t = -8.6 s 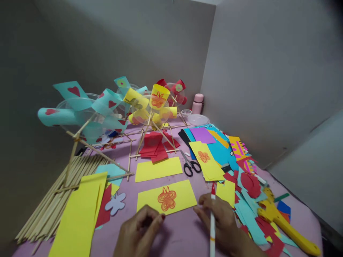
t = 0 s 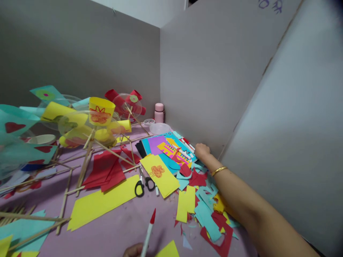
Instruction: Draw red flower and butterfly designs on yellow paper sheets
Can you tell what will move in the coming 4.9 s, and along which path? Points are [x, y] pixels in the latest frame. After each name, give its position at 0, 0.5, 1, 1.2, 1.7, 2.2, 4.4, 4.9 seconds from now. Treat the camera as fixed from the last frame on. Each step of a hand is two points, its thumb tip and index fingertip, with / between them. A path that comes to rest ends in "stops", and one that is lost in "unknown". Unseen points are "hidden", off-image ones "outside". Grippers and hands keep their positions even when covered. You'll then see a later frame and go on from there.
white marker with teal tip: hidden [195, 143] [160, 229] outside outside outside [187, 254] outside
yellow sheet with red butterfly drawing: [168, 251] [168, 251] [168, 251] [168, 251] [168, 251] outside outside outside

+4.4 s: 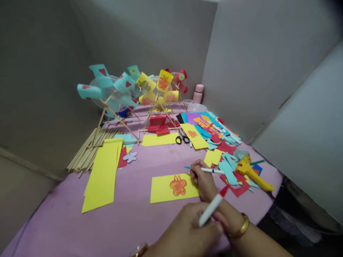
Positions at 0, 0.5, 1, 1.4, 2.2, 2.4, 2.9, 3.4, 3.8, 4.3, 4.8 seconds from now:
white marker with red tip: hidden [180, 215] [181, 214] [183, 212] [182, 209] [181, 207] [181, 207] [181, 207] [181, 208] [184, 212] [183, 210]
white marker with teal tip: [206, 170] [209, 171] [204, 182] [199, 186] [195, 186] stops
right hand: [192, 170]/[194, 170] [193, 170]/[196, 170] [188, 175]/[191, 177] [185, 178]/[186, 180] [181, 180]/[183, 185] stops

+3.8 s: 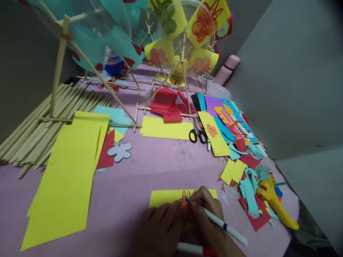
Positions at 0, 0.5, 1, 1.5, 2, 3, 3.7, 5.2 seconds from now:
left hand: [179, 229]/[185, 211] [178, 229]/[184, 211] [173, 226]/[185, 209] [173, 227]/[184, 210] [174, 227]/[185, 209] [175, 227]/[184, 208] [174, 229]/[184, 209] [173, 230]/[184, 210]

